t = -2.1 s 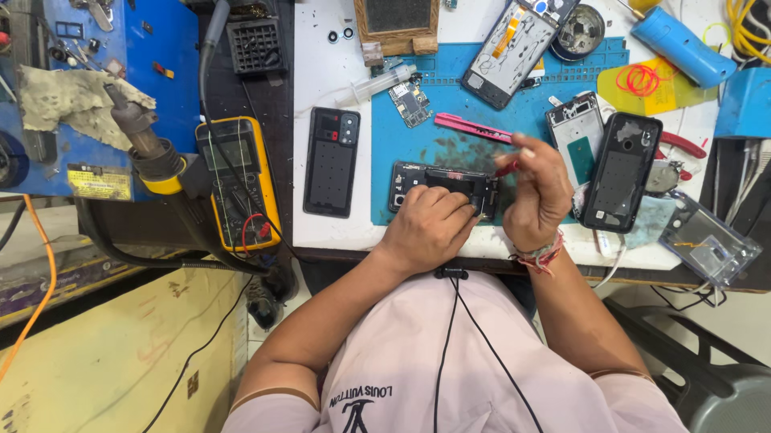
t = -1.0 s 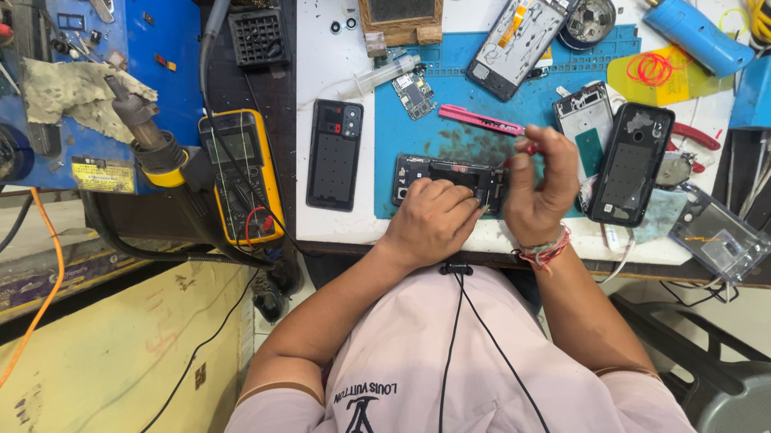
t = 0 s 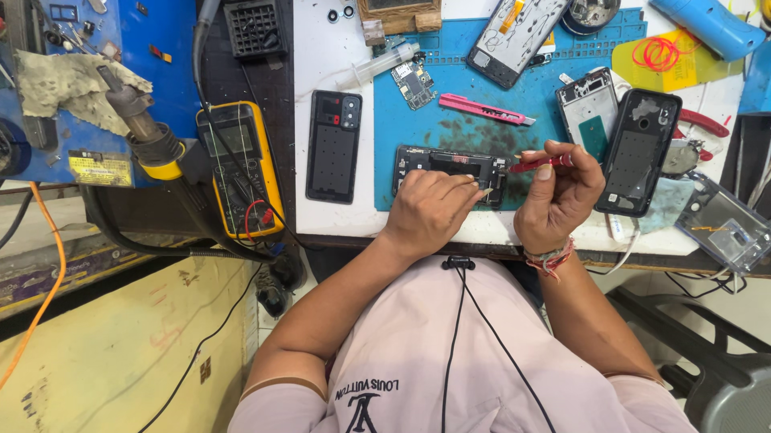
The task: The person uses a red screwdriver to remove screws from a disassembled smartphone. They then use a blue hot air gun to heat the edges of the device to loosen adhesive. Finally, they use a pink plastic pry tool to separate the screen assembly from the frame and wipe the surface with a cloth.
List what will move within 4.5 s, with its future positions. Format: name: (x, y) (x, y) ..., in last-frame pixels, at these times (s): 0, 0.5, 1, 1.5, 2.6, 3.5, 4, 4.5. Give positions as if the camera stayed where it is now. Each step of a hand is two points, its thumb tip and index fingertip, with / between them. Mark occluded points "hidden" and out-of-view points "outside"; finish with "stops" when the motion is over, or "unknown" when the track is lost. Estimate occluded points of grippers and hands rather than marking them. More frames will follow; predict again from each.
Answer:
red screwdriver: (537, 164) (505, 165) (506, 162) (511, 163) (518, 165) (475, 104) (475, 104) (475, 95)
left hand: (481, 198)/(476, 188) (479, 197)/(475, 187) (483, 197)/(472, 190) (485, 203)/(473, 197) (486, 202)/(474, 198) (480, 202)/(476, 188) (421, 143)/(420, 123) (469, 230)/(467, 166)
right hand: (545, 170)/(575, 149) (495, 172)/(504, 163) (514, 162)/(515, 151) (530, 168)/(523, 155) (532, 166)/(534, 149) (495, 180)/(499, 159) (435, 143)/(442, 127) (468, 120)/(479, 117)

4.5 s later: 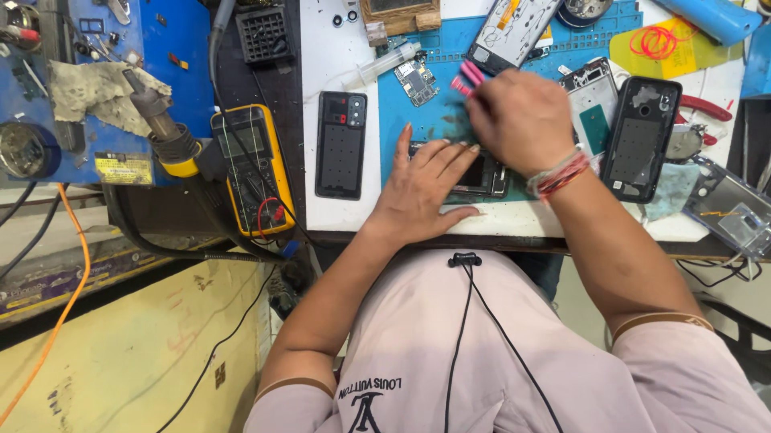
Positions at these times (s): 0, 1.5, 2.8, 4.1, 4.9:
red screwdriver: (477, 78) (541, 140) (510, 142) (525, 144) (522, 153)
disassembled smartphone body: (458, 170) (445, 158) stops
left hand: (475, 213)/(471, 149) (470, 185)/(466, 170) (473, 187)/(469, 166) (476, 187)/(469, 162) (470, 184)/(465, 176)
right hand: (471, 104)/(482, 101) (534, 148)/(573, 124) (506, 146)/(514, 130) (536, 149)/(563, 120) (528, 157)/(546, 144)

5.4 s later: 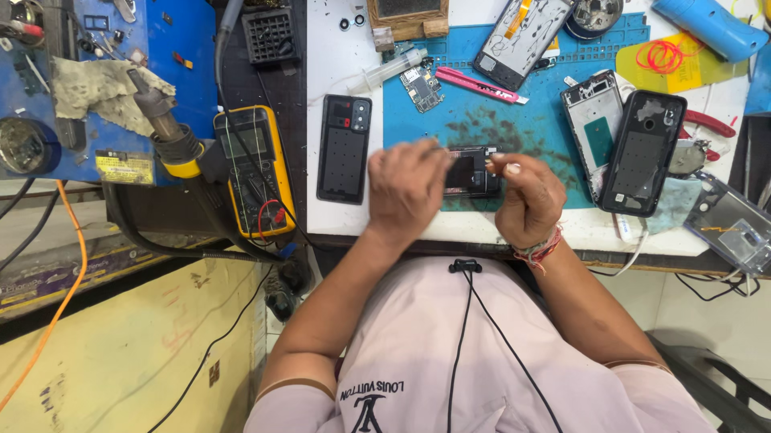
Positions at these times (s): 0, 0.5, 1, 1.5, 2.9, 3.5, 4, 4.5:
red screwdriver: (500, 167) (513, 168) (515, 164) (531, 160) (495, 166) (496, 178) (499, 165) (498, 164)
left hand: (448, 165)/(446, 156) (478, 194)/(477, 181) (476, 191)/(475, 179) (479, 193)/(475, 175) (477, 187)/(474, 178) stops
right hand: (505, 171)/(505, 163) (532, 167)/(527, 152) (513, 167)/(522, 154) (542, 163)/(569, 138) (500, 171)/(502, 162) (496, 180)/(506, 176) (503, 162)/(507, 157) (518, 166)/(511, 153)

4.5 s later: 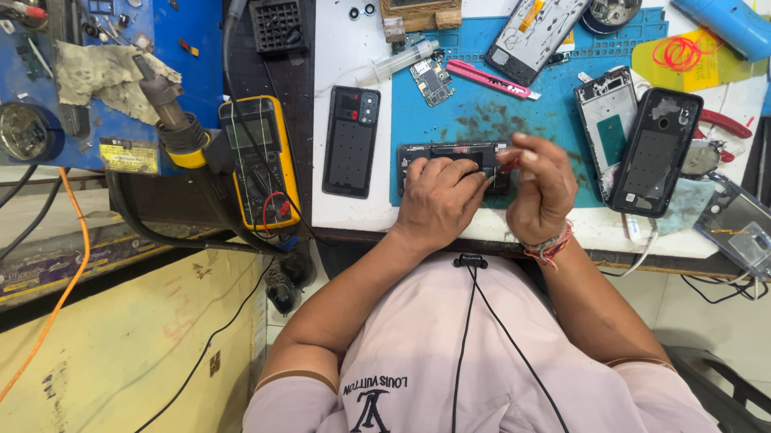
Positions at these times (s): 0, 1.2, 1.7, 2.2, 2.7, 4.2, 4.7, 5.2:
red screwdriver: (508, 162) (527, 156) (549, 170) (513, 167) (520, 163) (522, 193) (582, 190) (551, 181)
disassembled smartphone body: (453, 167) (453, 167) (453, 167) (453, 167) (453, 167) (472, 182) (517, 157) (469, 149)
left hand: (484, 186)/(482, 176) (487, 187)/(483, 177) (492, 193)/(483, 182) (482, 186)/(478, 182) (481, 190)/(476, 186) (431, 181)/(403, 97) (460, 205)/(436, 121) (476, 219)/(453, 143)
right hand: (529, 165)/(522, 152) (543, 156)/(566, 135) (547, 153)/(571, 129) (502, 179)/(503, 141) (502, 174)/(516, 158) (487, 215)/(517, 190) (520, 198)/(574, 175) (513, 174)/(529, 153)

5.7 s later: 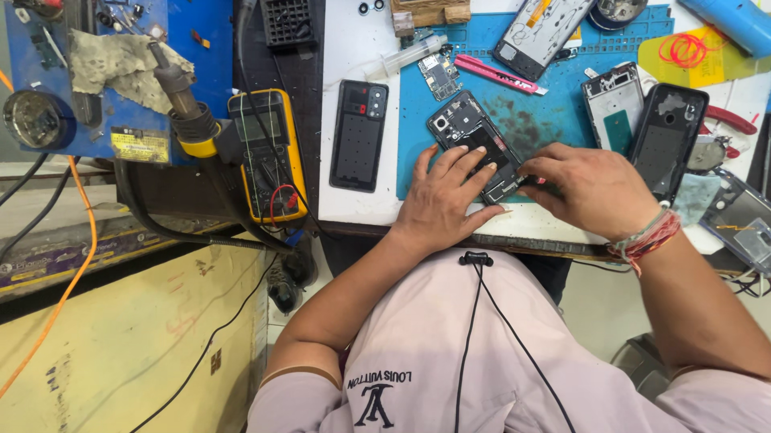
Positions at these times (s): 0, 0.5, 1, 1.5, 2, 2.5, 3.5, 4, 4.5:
red screwdriver: (535, 179) (522, 160) (537, 163) (591, 86) (547, 178) (545, 176) (541, 173) (540, 177) hidden
black phone back housing: (666, 143) (666, 143) (666, 143) (666, 143) (666, 143) (666, 143) (666, 143) (666, 143) (686, 143)
silver phone frame with green patch: (616, 117) (616, 117) (616, 117) (616, 117) (616, 117) (616, 117) (616, 117) (616, 117) (653, 91)
small black speaker cover: (504, 188) (502, 186) (503, 189) (514, 117) (527, 34) stops
right hand: (526, 194)/(525, 175) (517, 193)/(525, 167) (521, 199)/(527, 185) (552, 81)/(561, 72) (527, 173)/(531, 160) (524, 179)/(523, 172) (504, 174)/(522, 157) (506, 179)/(500, 168) (559, 114)/(563, 94)

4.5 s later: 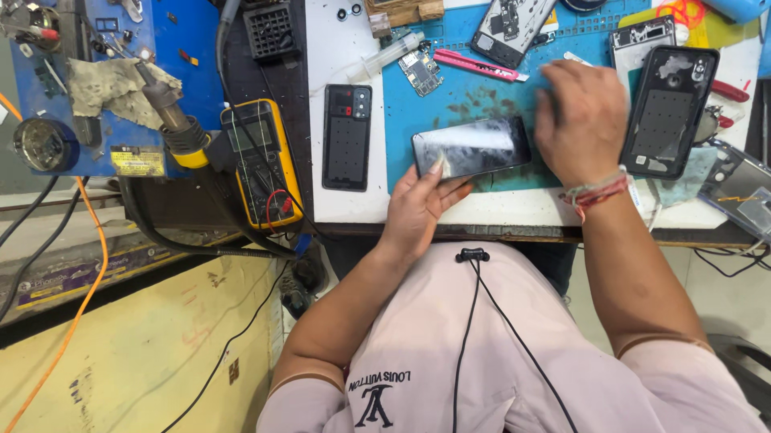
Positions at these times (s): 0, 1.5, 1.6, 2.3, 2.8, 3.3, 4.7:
pink utility knife: (479, 66) (577, 141) (577, 139) (586, 126) (589, 105) (602, 124) (578, 133)
black phone screen panel: (471, 147) (475, 149) (476, 148) (472, 150) (470, 150) (472, 153) (355, 93)
left hand: (436, 162)/(452, 152) (483, 180)/(462, 120) (482, 181)/(462, 121) (484, 180)/(462, 124) (484, 180)/(464, 128) (479, 179)/(462, 121) (372, 115)/(330, 73)
right hand: (547, 95)/(549, 75) (541, 127)/(545, 117) (540, 128)/(545, 117) (548, 121)/(545, 116) (553, 113)/(545, 112) (567, 126)/(558, 119) (558, 144)/(544, 142)

